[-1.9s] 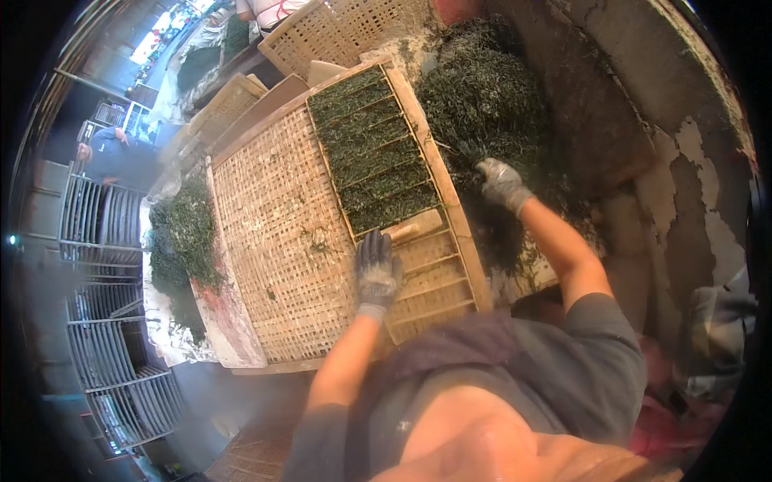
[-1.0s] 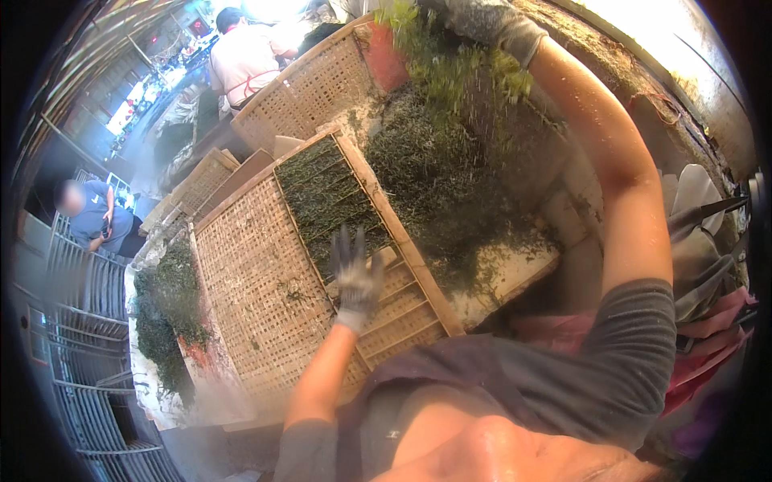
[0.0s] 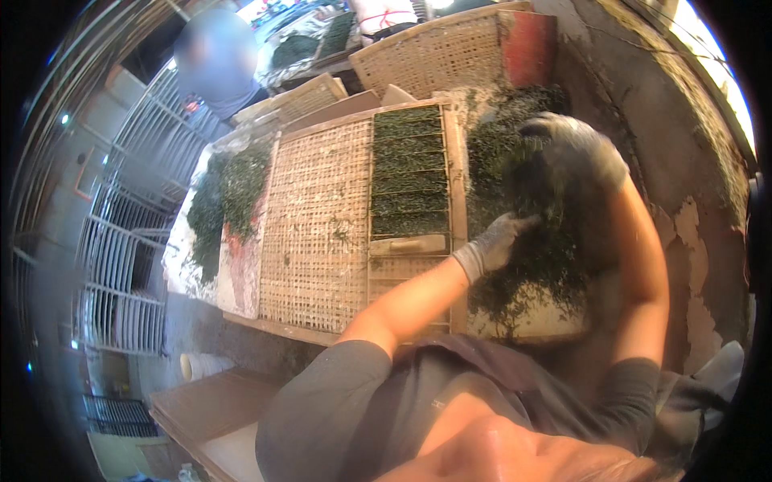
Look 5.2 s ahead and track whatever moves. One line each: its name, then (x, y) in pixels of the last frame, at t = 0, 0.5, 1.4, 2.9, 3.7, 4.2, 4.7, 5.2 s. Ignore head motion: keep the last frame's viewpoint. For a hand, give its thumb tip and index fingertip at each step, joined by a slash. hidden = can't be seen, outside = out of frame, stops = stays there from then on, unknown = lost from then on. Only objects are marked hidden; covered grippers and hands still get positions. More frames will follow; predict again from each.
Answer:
bunch of long green seaweed strands: (531, 181) (514, 215) (515, 96) (400, 268) (408, 272) (411, 273) (404, 268) (400, 267)
small clump of green seaweed: hidden hidden hidden hidden (236, 212) (241, 219) (197, 209) (165, 201)
left hand: (533, 229)/(543, 219) (514, 188)/(521, 193) (515, 1)/(543, 15) (395, 287)/(392, 266) (253, 212)/(230, 217) (242, 228)/(241, 222) (201, 211)/(200, 205) (167, 214)/(166, 200)
right hand: (538, 148)/(521, 125) (498, 248)/(502, 214) (527, 258)/(527, 237) (482, 245)/(488, 238) (426, 269)/(434, 265) (431, 272)/(438, 267) (424, 268)/(433, 264) (420, 265)/(430, 260)

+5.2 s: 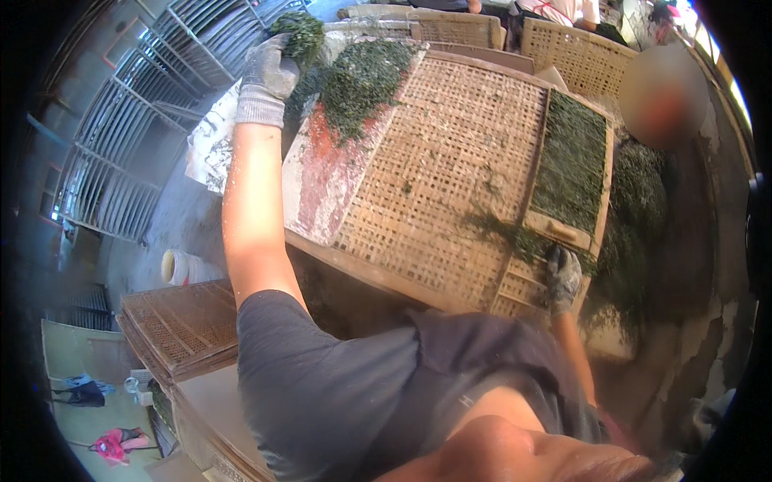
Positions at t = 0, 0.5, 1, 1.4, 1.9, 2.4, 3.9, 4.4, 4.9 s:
bunch of long green seaweed strands: (533, 245) (551, 260) (531, 244) (543, 249) (556, 256) (520, 246) (545, 251) (537, 246) (498, 232)
small clump of green seaweed: (297, 36) (572, 242) (563, 255) hidden hidden hidden hidden hidden hidden
left hand: (291, 54)/(298, 36) (556, 235)/(554, 223) (542, 272)/(556, 248) (530, 264)/(542, 241) (541, 268)/(551, 246) (558, 282)/(563, 267) (518, 229)/(517, 222) (500, 229)/(499, 221) (523, 278)/(532, 264)
right hand: (560, 252)/(563, 251) (562, 250)/(566, 236) (580, 263)/(581, 249) (550, 280)/(555, 251) (576, 283)/(582, 257) (552, 250)/(556, 244) (573, 280)/(572, 274) (548, 287)/(546, 275) (514, 235)/(514, 209)

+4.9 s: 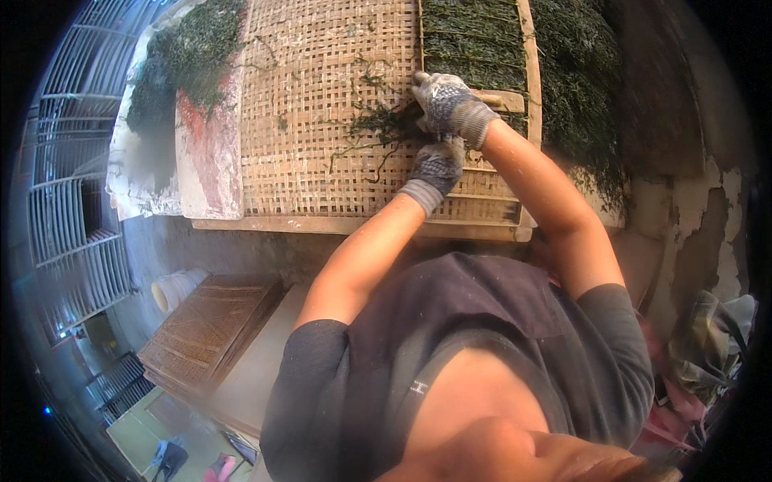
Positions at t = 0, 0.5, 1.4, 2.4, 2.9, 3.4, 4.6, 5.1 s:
wooden press block with handle: (485, 100) (485, 100) (485, 100) (485, 100) (485, 100) (462, 99) (495, 128) (495, 128)
bunch of long green seaweed strands: (404, 123) (456, 124) (480, 128) (472, 122) (475, 125) (461, 124) hidden hidden
left hand: (456, 163)/(462, 144) (453, 154)/(455, 130) (449, 154)/(462, 123) (444, 152)/(468, 141) (443, 133)/(451, 118) (439, 159)/(448, 127) (464, 145)/(472, 109) (471, 137)/(478, 104)
right hand: (419, 121)/(410, 91) (461, 129)/(451, 112) (521, 161)/(505, 147) (505, 156)/(489, 137) (514, 130)/(510, 118) (480, 108)/(481, 84) (558, 109)/(578, 85) (570, 91)/(579, 75)

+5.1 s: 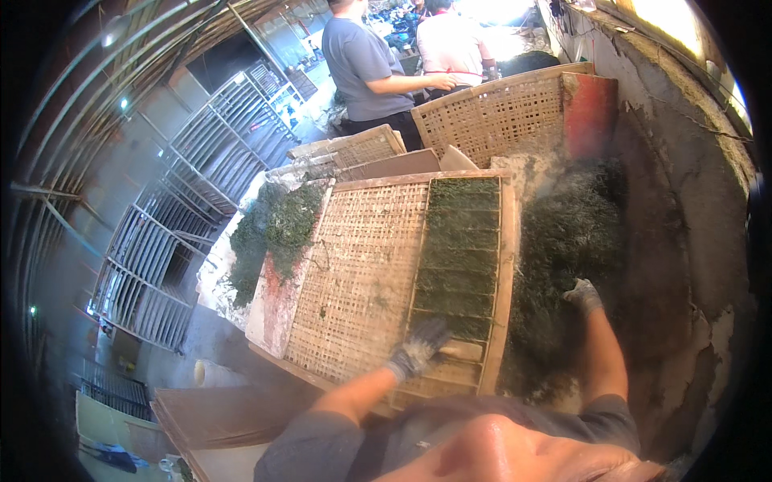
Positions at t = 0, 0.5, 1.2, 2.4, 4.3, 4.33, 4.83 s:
bunch of long green seaweed strands: (574, 280) (553, 280) (579, 277) (664, 159) (567, 310) (566, 308) (590, 279)
left hand: (445, 358)/(452, 331) (431, 368)/(438, 341) (440, 362)/(447, 336) (440, 359)/(445, 335) (563, 295)/(576, 290) (562, 293)/(576, 285) (586, 266)/(600, 261)
right hand: (564, 297)/(578, 276) (546, 299)/(552, 288) (578, 291)/(582, 271) (652, 94)/(647, 67) (567, 332)/(573, 303) (558, 346)/(563, 318) (549, 324)/(569, 289)

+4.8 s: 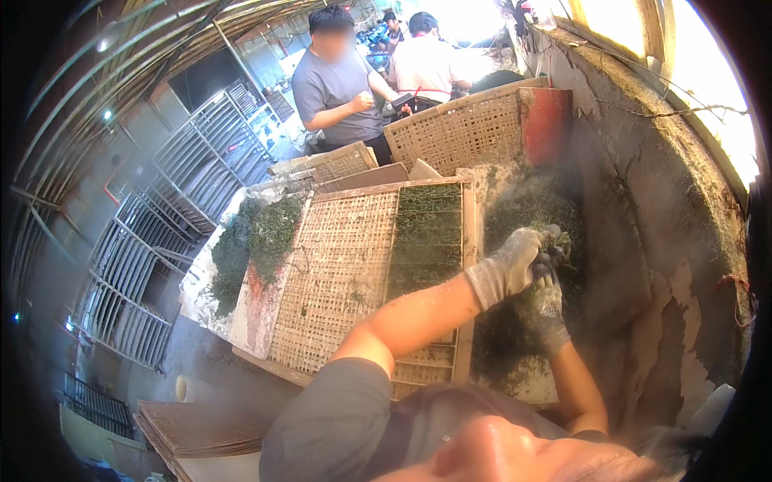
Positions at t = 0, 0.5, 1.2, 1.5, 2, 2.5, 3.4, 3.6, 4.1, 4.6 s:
bunch of long green seaweed strands: (549, 253) (567, 190) (479, 385) (414, 361) (414, 357) (413, 353) (412, 356) (418, 358) (411, 356) (391, 350)
small clump of green seaweed: hidden hidden hidden hidden hidden hidden hidden (263, 259) (246, 259) (357, 323)
left hand: (541, 240)/(555, 235) (584, 101)/(597, 112) (447, 393)/(462, 392) (365, 356)/(377, 354) (412, 368)/(408, 339) (404, 375)/(406, 349) (284, 297)/(263, 290) (282, 265)/(267, 260) (249, 255)/(252, 256) (351, 328)/(356, 315)
right hand: (517, 299)/(531, 265) (518, 328)/(525, 303) (521, 360)/(528, 338) (470, 363)/(465, 345) (433, 347)/(438, 335) (469, 352)/(459, 336) (426, 358)/(435, 356) (435, 358)/(443, 354) (431, 354)/(440, 356) (413, 346)/(416, 339)

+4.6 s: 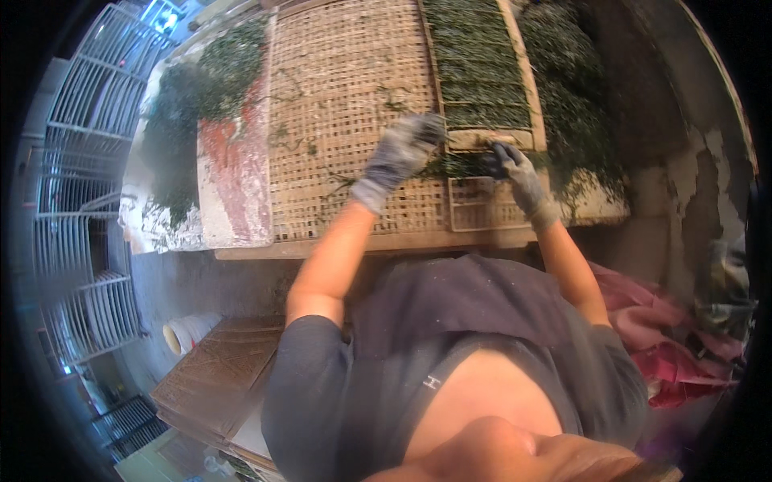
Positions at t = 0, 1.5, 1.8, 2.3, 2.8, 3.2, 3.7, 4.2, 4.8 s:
bunch of long green seaweed strands: (464, 165) (496, 162) (510, 163) (452, 167) (473, 161) (482, 160) (428, 173) (451, 164) (477, 163)
left hand: (426, 140)/(430, 121) (487, 188)/(499, 163) (504, 191)/(517, 162) (512, 192)/(518, 174) (492, 190)/(500, 170) (446, 164)/(466, 132) (467, 211)/(477, 194) (472, 191)/(471, 172) (481, 205)/(490, 179)
right hand: (501, 154)/(491, 148) (511, 193)/(514, 166) (531, 183)/(534, 152) (477, 167)/(478, 163) (521, 167)/(518, 150) (457, 186)/(450, 163) (444, 166)/(431, 152) (462, 166)/(448, 152) (502, 171)/(501, 159)

